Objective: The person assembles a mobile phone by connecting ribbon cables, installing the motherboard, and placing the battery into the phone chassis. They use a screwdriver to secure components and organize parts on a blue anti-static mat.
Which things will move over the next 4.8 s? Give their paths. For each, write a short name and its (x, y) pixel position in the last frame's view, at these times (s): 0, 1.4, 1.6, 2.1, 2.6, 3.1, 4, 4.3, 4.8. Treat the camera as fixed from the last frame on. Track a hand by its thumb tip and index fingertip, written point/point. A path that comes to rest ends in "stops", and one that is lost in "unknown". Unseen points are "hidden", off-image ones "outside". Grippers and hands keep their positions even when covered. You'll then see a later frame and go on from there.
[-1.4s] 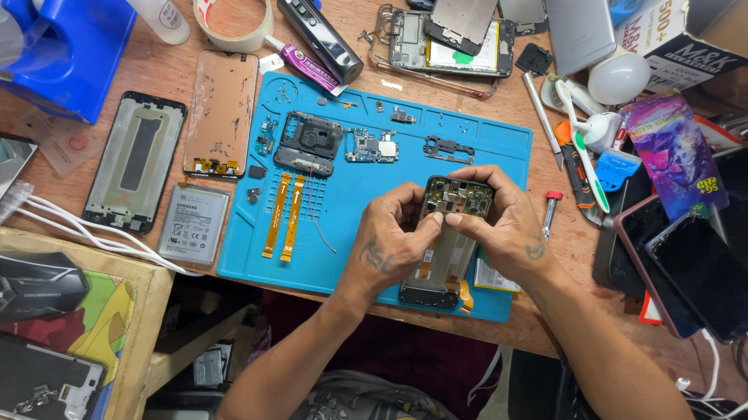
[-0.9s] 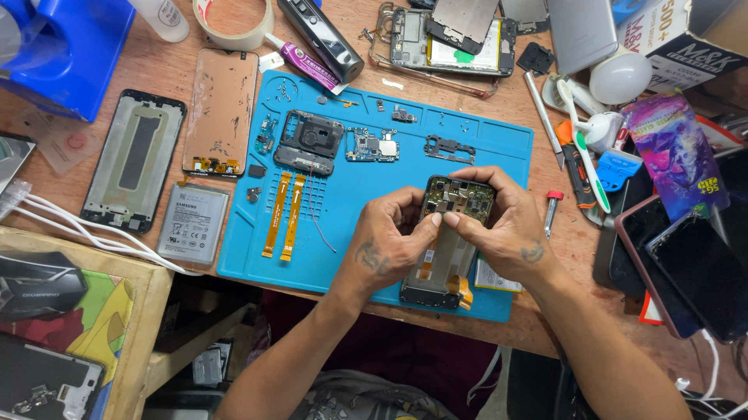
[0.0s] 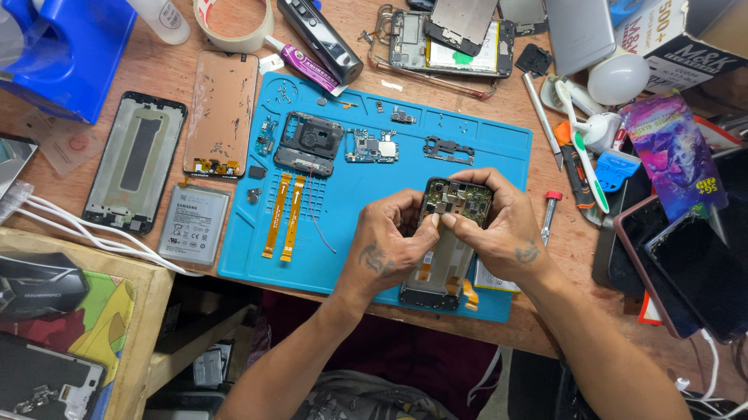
open phone chassis with motherboard: (444, 244) (417, 241) stops
left hand: (437, 220)/(442, 216) (413, 208)/(398, 170) (409, 212)/(385, 172) (410, 215)/(386, 176) (414, 220)/(391, 185) (398, 206)/(395, 181) (440, 324)/(429, 293) stops
right hand: (444, 220)/(452, 184) (506, 174)/(510, 151) (496, 188)/(496, 166) (483, 195)/(482, 175) (475, 168)/(477, 149) (450, 290)/(439, 228) (439, 250)/(437, 236) (441, 250)/(434, 228) (438, 238)/(437, 222)

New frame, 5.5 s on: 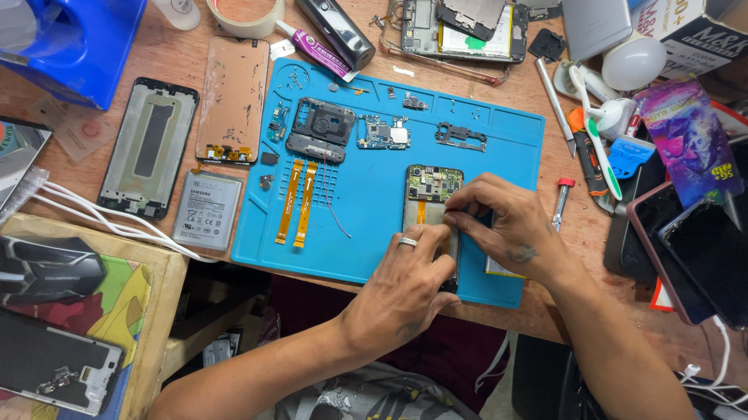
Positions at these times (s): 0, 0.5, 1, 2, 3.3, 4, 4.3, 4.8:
left hand: (456, 301)/(440, 275) (456, 300)/(442, 274) (468, 284)/(454, 235) (466, 276)/(452, 232) (467, 275)/(456, 238) (469, 274)/(456, 240) (469, 273)/(457, 237) (465, 271)/(454, 234)
right hand: (447, 220)/(451, 205) (456, 203)/(453, 194) (454, 208)/(452, 193) (451, 196)/(461, 172) (452, 198)/(463, 171) (461, 193)/(468, 170) (459, 198)/(469, 170) (454, 199)/(467, 172)

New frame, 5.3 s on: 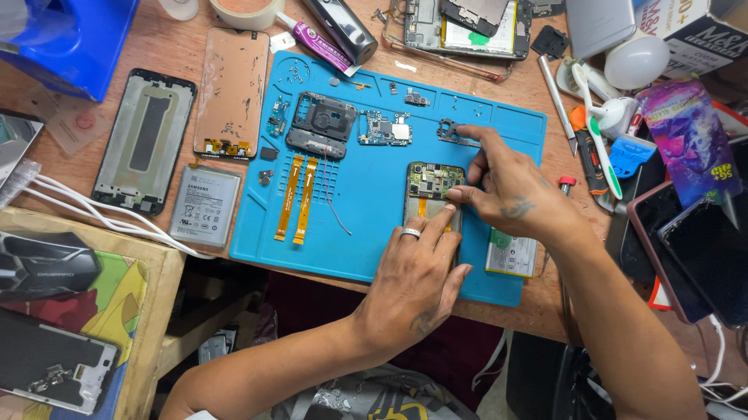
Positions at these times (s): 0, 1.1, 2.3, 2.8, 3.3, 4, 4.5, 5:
white battery with green sticker: (512, 250) (512, 250) (524, 248) (520, 246) (530, 216) (468, 214) (436, 238) (435, 238)
left hand: (466, 269)/(452, 238) (454, 280)/(445, 232) (457, 310)/(450, 259) (456, 309)/(447, 266) (457, 308)/(455, 256) (443, 299)/(436, 281) (432, 292)/(414, 234) (427, 302)/(417, 242)
right hand: (450, 196)/(461, 131) (504, 261)/(525, 193) (500, 282)/(521, 203) (506, 244)/(513, 202) (537, 194)/(545, 167) (484, 197)/(498, 173) (447, 221)/(467, 196) (437, 227)/(464, 184)

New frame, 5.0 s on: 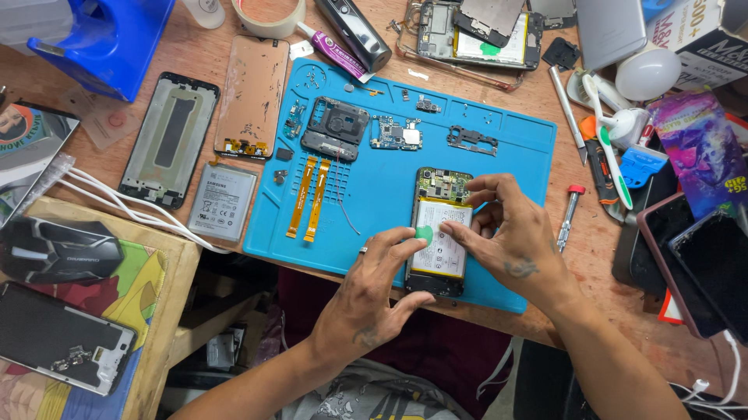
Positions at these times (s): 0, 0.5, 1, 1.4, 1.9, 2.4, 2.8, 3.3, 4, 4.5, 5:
small thin metal bracket: (471, 149) (471, 149) (471, 149) (471, 149) (471, 149) (471, 149) (471, 149) (471, 149) (467, 157) (455, 195) (439, 195)
left hand: (432, 303)/(423, 244) (429, 300)/(421, 250) (431, 303)/(431, 242) (447, 305)/(442, 239) (447, 309)/(441, 244) (446, 306)/(441, 242) (448, 305)/(441, 242) (451, 308)/(447, 248) (437, 84)/(451, 65) (424, 103)/(432, 91) (432, 109)/(441, 100)
right hand: (444, 230)/(472, 189) (440, 232)/(468, 187) (470, 219)/(489, 195) (463, 229)/(459, 202) (459, 234)/(449, 207) (459, 235)/(447, 206) (463, 235)/(448, 205) (518, 170)/(515, 155) (485, 162)/(491, 155) (465, 190)/(470, 182) (461, 206)/(461, 194)

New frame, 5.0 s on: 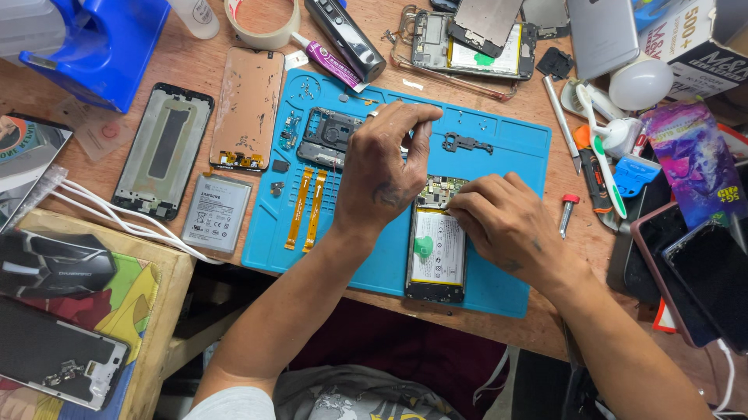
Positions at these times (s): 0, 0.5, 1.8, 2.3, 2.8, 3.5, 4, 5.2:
small thin metal bracket: (435, 207) (439, 210) (456, 208) stops
left hand: (427, 124)/(437, 115) (443, 204)/(429, 192) (449, 215)/(444, 205) (451, 215)/(444, 206) (453, 213)/(448, 205) (456, 212)/(447, 206) (455, 212)/(446, 206) (445, 209)/(444, 207)
right hand: (457, 218)/(457, 206) (455, 224)/(443, 204) (477, 218)/(468, 203) (475, 219)/(467, 205) (470, 219)/(467, 206) (476, 218)/(472, 204) (475, 221)/(471, 207) (471, 225)/(461, 209)

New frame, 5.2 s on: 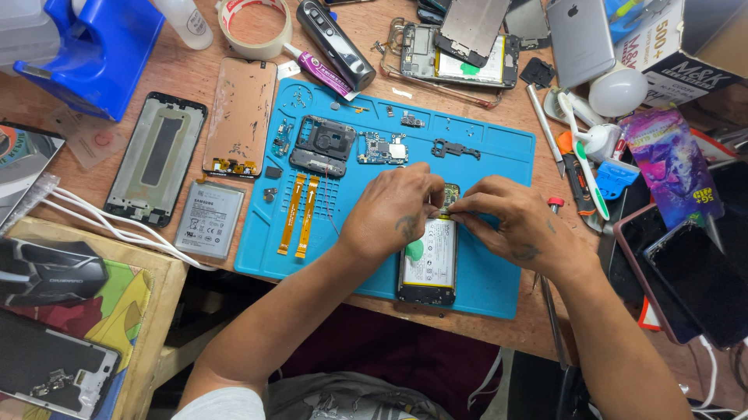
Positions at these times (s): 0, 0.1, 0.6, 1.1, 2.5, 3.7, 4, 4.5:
small thin metal bracket: (444, 212) (443, 213) (441, 214) (431, 211) (428, 213) hidden hidden hidden
left hand: (435, 210)/(434, 208) (437, 207)/(434, 207) (439, 209)/(431, 206) (399, 221)/(408, 207) (384, 232)/(394, 208) (415, 246)/(435, 203) (418, 248)/(436, 206) (438, 245)/(439, 216)
right hand: (461, 225)/(451, 210) (460, 225)/(451, 211) (458, 223)/(452, 211) (458, 222)/(452, 211) (457, 231)/(440, 218) (449, 236)/(441, 218) (458, 233)/(446, 220) (529, 233)/(556, 202)

